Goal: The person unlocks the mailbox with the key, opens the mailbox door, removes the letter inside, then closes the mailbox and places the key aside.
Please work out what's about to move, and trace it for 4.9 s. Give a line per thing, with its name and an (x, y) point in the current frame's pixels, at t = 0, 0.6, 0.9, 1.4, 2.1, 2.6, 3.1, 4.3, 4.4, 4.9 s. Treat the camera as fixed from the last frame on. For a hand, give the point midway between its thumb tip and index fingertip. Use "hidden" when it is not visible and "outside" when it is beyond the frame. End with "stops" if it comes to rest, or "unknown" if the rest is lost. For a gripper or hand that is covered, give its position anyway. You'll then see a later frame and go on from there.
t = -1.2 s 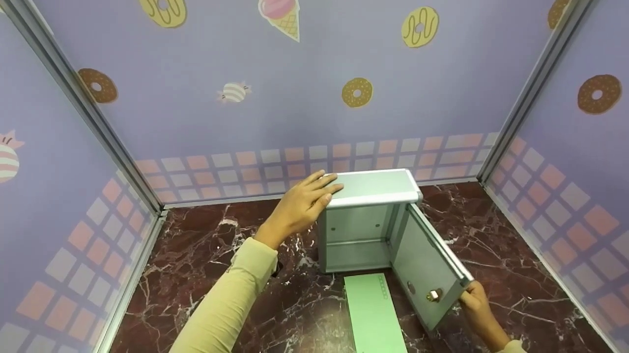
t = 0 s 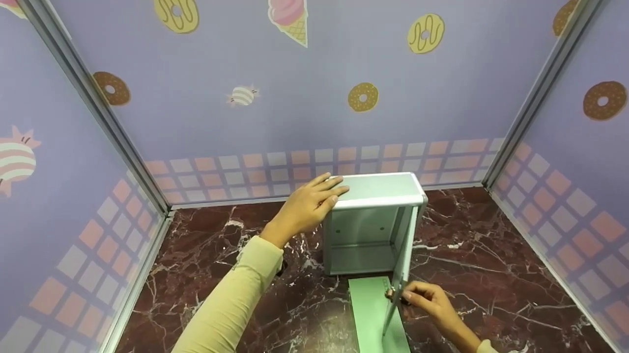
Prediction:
gray mailbox door with red lettering: (402, 268) (383, 256) (381, 252) (376, 248) (371, 244) stops
small metal key: (404, 298) (369, 283) (363, 277) (357, 270) (349, 259) (346, 253) stops
right hand: (400, 292) (366, 277) (359, 271) (352, 263) (345, 252) (343, 247) stops

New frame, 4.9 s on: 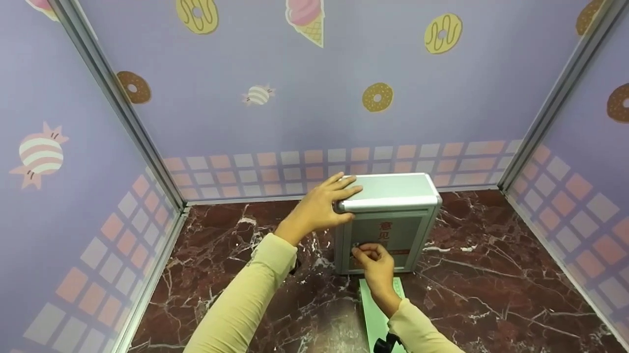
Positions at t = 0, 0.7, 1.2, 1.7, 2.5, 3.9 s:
small metal key: (355, 249) (355, 249) (354, 255) (345, 280) (344, 298) hidden
right hand: (353, 245) (354, 246) (352, 254) (342, 277) (342, 296) unknown

